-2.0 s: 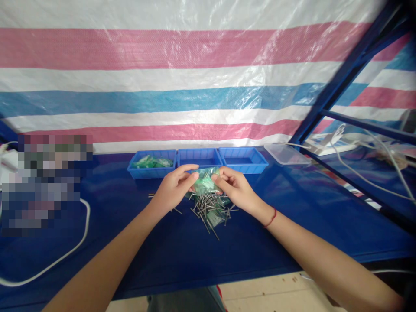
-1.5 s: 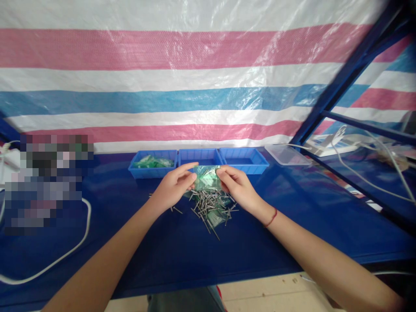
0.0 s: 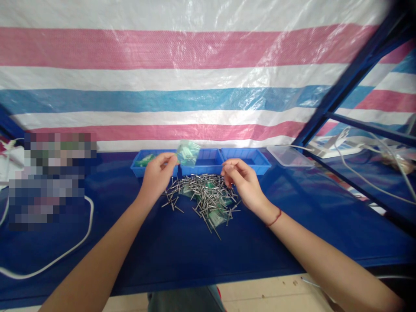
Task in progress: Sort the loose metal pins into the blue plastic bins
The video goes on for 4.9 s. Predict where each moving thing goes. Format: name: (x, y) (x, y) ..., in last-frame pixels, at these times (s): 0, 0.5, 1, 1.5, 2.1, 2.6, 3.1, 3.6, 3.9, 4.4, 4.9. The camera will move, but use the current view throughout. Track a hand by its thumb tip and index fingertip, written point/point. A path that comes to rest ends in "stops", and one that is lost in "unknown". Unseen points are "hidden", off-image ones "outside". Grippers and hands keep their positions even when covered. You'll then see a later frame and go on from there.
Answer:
small green plastic packet: (188, 153) (163, 161) hidden hidden hidden hidden hidden hidden hidden hidden hidden
small green plastic packet: (187, 189) (187, 189) (187, 189) (184, 189) (180, 189) (187, 183) (196, 173) (197, 171) stops
left hand: (177, 159)/(176, 158) (165, 162)/(164, 163) (189, 197)/(189, 191) (190, 189)/(188, 191) (181, 182)/(186, 178) (184, 182)/(187, 183) (190, 172)/(190, 174) (192, 171)/(189, 179) (189, 169)/(188, 174) (192, 174)/(190, 169) (188, 170)/(186, 172)
right hand: (226, 167)/(224, 168) (222, 171)/(221, 169) (215, 181)/(214, 179) (213, 185)/(212, 189) (187, 197)/(187, 184) (194, 193)/(191, 186) (205, 174)/(203, 185) (208, 170)/(209, 177) (211, 168)/(210, 175) (208, 171)/(209, 166) (209, 170)/(211, 163)

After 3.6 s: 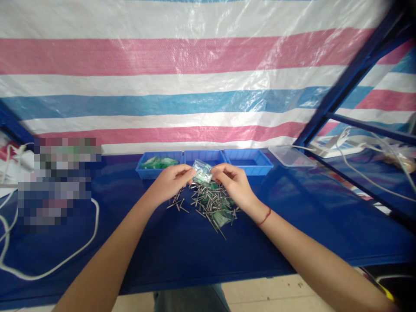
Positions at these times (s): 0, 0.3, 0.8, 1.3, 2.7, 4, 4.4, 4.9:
small green plastic packet: hidden hidden hidden hidden (212, 184) (209, 185) (207, 181) (205, 170)
left hand: (197, 172)/(194, 180) (194, 170)/(193, 175) (196, 175)/(195, 170) (192, 171)/(191, 173) (218, 213)/(214, 193) (209, 200)/(205, 186) (202, 181)/(203, 173) (194, 172)/(195, 176)
right hand: (212, 171)/(214, 178) (215, 169)/(214, 175) (212, 172)/(213, 167) (213, 170)/(215, 164) (217, 184)/(220, 189) (213, 175)/(215, 176) (214, 171)/(214, 172) (213, 170)/(214, 176)

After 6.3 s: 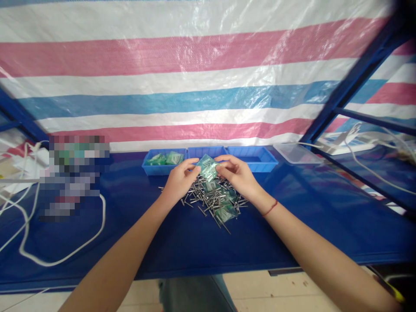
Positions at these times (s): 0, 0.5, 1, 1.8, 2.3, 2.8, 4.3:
small green plastic packet: (207, 168) (174, 148) (171, 158) hidden hidden hidden hidden
small green plastic packet: (210, 185) (210, 185) (210, 185) (210, 183) (210, 181) (211, 173) (211, 166)
left hand: (200, 169)/(200, 162) (166, 150)/(164, 143) (167, 155)/(166, 153) (235, 226)/(218, 202) (229, 212)/(216, 199) (210, 177)/(207, 177) (204, 170)/(206, 178)
right hand: (216, 168)/(216, 162) (220, 164)/(221, 158) (222, 173)/(217, 175) (214, 183)/(217, 184) (217, 175)/(216, 178) (220, 163)/(222, 167) (221, 162)/(220, 167)

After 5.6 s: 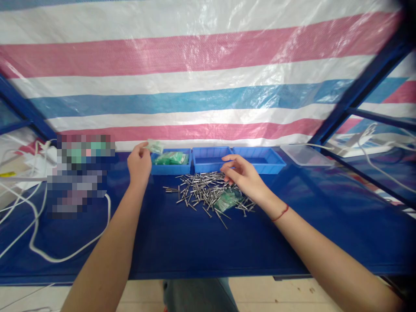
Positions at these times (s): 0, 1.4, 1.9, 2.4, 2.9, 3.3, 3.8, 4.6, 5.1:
small green plastic packet: (226, 201) (218, 194) (217, 174) (214, 168) (214, 167) (213, 168) (213, 170) (210, 166) (159, 152)
left hand: (147, 150)/(149, 144) (223, 212)/(223, 185) (213, 177)/(212, 180) (207, 169)/(206, 175) (207, 166)/(205, 175) (206, 167)/(206, 171) (207, 166)/(208, 173) (205, 169)/(204, 162) (155, 152)/(153, 147)
right hand: (222, 169)/(223, 161) (222, 198)/(225, 202) (224, 170)/(222, 174) (222, 167)/(225, 175) (223, 168)/(227, 179) (222, 168)/(220, 173) (224, 165)/(222, 170) (221, 172)/(222, 169) (222, 171)/(222, 166)

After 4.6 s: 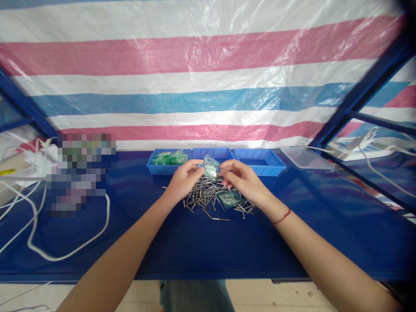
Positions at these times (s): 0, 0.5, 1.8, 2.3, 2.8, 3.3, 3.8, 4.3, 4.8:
small green plastic packet: (210, 167) (159, 152) hidden hidden hidden hidden hidden hidden hidden
small green plastic packet: (229, 199) (229, 199) (230, 199) (230, 193) (220, 182) (217, 173) (217, 168) (218, 170) (173, 140)
left hand: (205, 170)/(204, 163) (155, 152)/(153, 147) (188, 161)/(189, 153) (221, 186)/(222, 181) (214, 178)/(215, 179) (208, 169)/(208, 177) (208, 166)/(208, 172) (213, 174)/(210, 169) (166, 146)/(166, 142)
right hand: (220, 173)/(222, 170) (222, 172)/(222, 167) (231, 211)/(227, 202) (226, 194)/(226, 198) (224, 174)/(224, 176) (223, 172)/(225, 177) (226, 168)/(224, 171) (224, 171)/(226, 170) (229, 167)/(228, 162)

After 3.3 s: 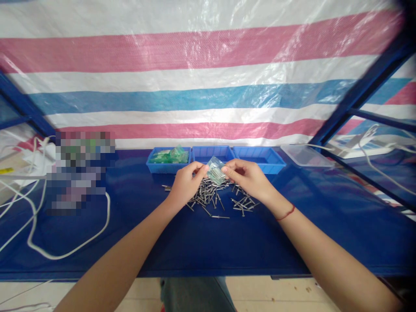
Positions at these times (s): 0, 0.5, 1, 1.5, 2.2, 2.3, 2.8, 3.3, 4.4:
small green plastic packet: (216, 171) (216, 166) (218, 168) (172, 138) (170, 156) (171, 156) (171, 156) hidden hidden
pile of loose metal pins: (212, 194) (212, 194) (212, 194) (212, 194) (212, 194) (212, 194) (212, 194) (206, 186) (206, 187)
left hand: (208, 167)/(207, 175) (208, 164)/(208, 170) (212, 172)/(210, 167) (165, 145)/(165, 140) (170, 153)/(168, 149) (172, 154)/(171, 151) (172, 154)/(169, 149) (201, 210)/(200, 178) (203, 215)/(196, 182)
right hand: (223, 170)/(225, 175) (226, 166)/(224, 169) (224, 169)/(226, 168) (229, 165)/(228, 160) (225, 169)/(224, 166) (224, 170)/(223, 169) (223, 175)/(222, 179) (227, 216)/(223, 182) (217, 208)/(217, 182)

